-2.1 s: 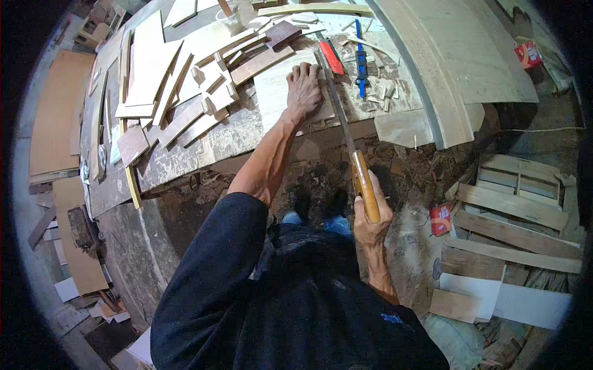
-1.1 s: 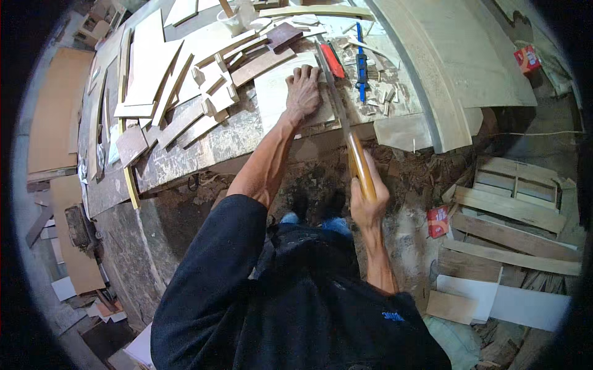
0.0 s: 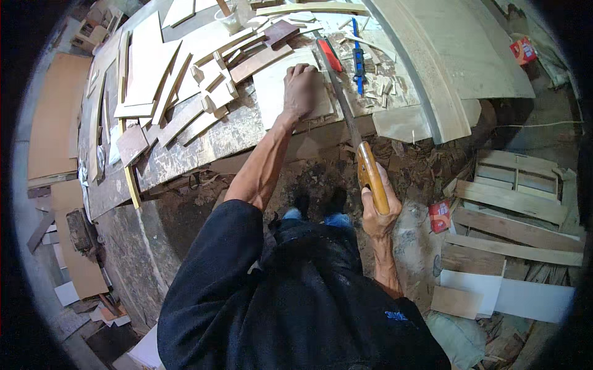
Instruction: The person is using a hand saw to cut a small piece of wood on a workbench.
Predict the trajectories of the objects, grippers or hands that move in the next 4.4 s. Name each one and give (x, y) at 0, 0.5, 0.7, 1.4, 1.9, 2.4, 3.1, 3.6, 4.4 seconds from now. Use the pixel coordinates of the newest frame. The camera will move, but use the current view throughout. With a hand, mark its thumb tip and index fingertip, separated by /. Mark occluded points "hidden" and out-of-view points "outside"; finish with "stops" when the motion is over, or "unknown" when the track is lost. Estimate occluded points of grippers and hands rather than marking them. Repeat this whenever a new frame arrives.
hand saw with wooden handle: (358, 142) (358, 144) (356, 142) (355, 145) (354, 145) (355, 142) (345, 121) (353, 133) (351, 137)
right hand: (370, 190)/(377, 165) (369, 192)/(375, 167) (368, 189)/(375, 164) (367, 190)/(376, 165) (366, 191)/(376, 166) (366, 186)/(374, 162) (357, 164)/(363, 142) (364, 178)/(372, 156) (362, 181)/(373, 159)

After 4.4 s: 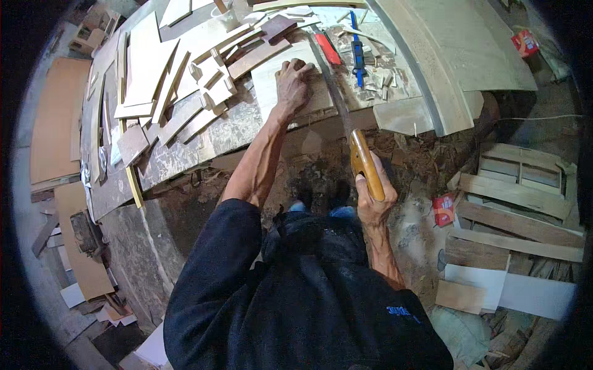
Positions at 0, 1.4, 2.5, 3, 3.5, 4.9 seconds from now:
left hand: (308, 82)/(312, 67) (314, 82)/(310, 61) (318, 88)/(315, 71) (312, 82)/(318, 68) (320, 76)/(315, 66) (313, 70)/(311, 63)
right hand: (364, 175)/(374, 152) (359, 178)/(370, 155) (361, 180)/(372, 157) (359, 176)/(370, 153) (354, 174)/(365, 150) (359, 167)/(367, 141)

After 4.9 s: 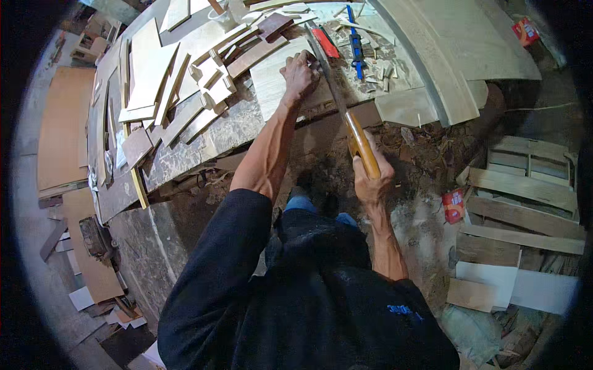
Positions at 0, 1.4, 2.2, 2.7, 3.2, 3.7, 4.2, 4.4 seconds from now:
hand saw with wooden handle: (345, 113) (344, 101) (343, 103) (346, 120) (341, 112) (340, 99) (345, 124) (342, 103)
right hand: (361, 160)/(368, 133) (361, 152)/(366, 125) (361, 155)/(365, 127) (364, 164)/(368, 136) (360, 157)/(363, 129) (355, 150)/(358, 122) (359, 168)/(365, 140) (359, 155)/(364, 128)

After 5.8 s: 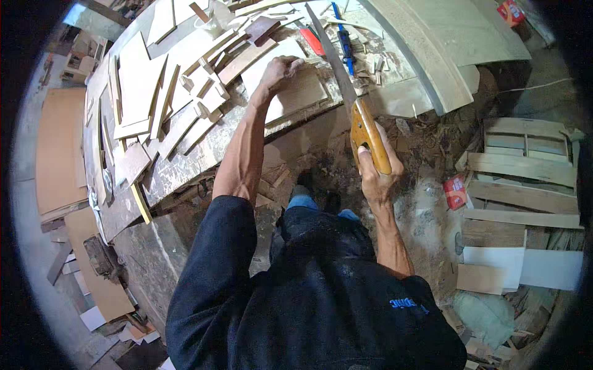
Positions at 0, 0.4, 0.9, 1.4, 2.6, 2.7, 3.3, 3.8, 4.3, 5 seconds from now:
hand saw with wooden handle: (353, 100) (348, 111) (346, 117) (350, 125) (354, 130) (354, 131) (355, 140) (340, 104) (355, 136) (342, 104)
left hand: (301, 62)/(299, 62) (303, 73)/(299, 55) (298, 78)/(299, 59) (304, 73)/(300, 60) (309, 60)/(300, 58) (309, 60)/(300, 59) (307, 60)/(298, 58) (308, 66)/(303, 56) stops
right hand: (365, 150)/(375, 127) (363, 158)/(370, 133) (363, 161)/(371, 136) (365, 170)/(372, 145) (369, 174)/(377, 150) (370, 174)/(377, 151) (372, 184)/(378, 160) (361, 147)/(366, 120) (375, 180)/(377, 153) (368, 149)/(368, 123)

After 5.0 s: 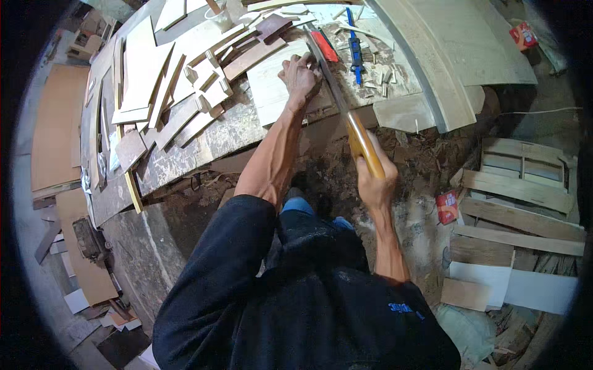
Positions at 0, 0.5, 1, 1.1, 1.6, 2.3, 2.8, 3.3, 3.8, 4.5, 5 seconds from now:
hand saw with wooden handle: (347, 113) (349, 119) (344, 109) (345, 105) (342, 106) (347, 115) (344, 110) (352, 137) (354, 147) (348, 116) (345, 115)
left hand: (316, 70)/(313, 59) (316, 69)/(314, 58) (316, 70)/(313, 59) (317, 72)/(313, 60) (311, 79)/(314, 63) stops
right hand: (367, 161)/(370, 135) (368, 167)/(371, 140) (363, 159)/(365, 132) (360, 152)/(363, 125) (357, 152)/(362, 124) (360, 161)/(365, 134) (358, 160)/(362, 130) (363, 185)/(370, 156) (366, 192)/(372, 163) (362, 165)/(365, 135) (360, 165)/(364, 134)

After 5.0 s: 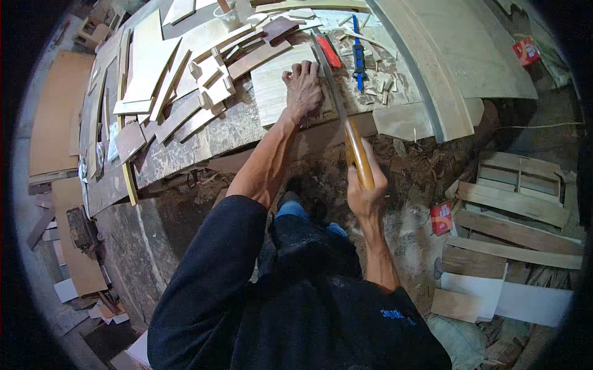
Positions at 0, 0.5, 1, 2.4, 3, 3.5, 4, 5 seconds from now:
hand saw with wooden handle: (346, 119) (345, 114) (344, 102) (346, 99) (343, 130) (352, 148) (353, 153) (347, 116)
right hand: (357, 169)/(363, 139) (356, 163)/(362, 134) (354, 152)/(359, 124) (354, 152)/(360, 123) (357, 179)/(364, 151) (358, 190)/(367, 162) (361, 198)/(369, 167) (358, 166)/(363, 132)

